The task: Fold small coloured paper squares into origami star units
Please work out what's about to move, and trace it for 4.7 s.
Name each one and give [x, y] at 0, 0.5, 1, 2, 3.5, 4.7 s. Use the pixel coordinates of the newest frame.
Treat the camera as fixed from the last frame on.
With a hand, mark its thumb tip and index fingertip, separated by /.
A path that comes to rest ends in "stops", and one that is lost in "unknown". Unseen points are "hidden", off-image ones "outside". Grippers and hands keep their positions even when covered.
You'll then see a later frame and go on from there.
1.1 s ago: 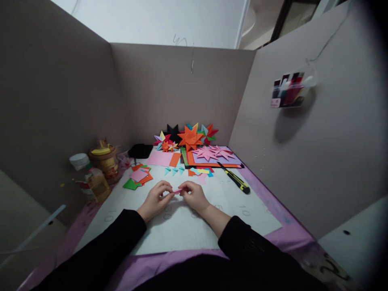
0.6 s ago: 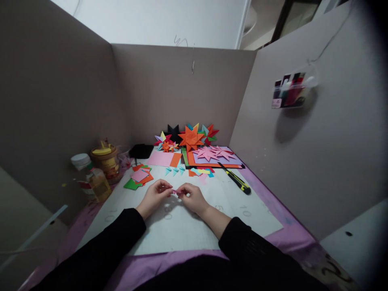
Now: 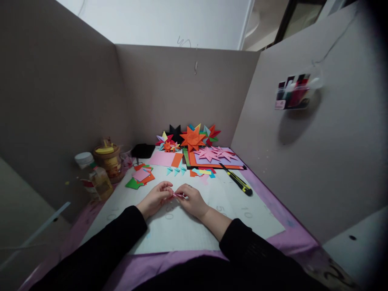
left hand: [173, 194]/[171, 186] [174, 193]/[173, 192] [176, 191]/[176, 192] [175, 194]/[176, 197] [176, 192]/[176, 197] [178, 194]/[175, 201]

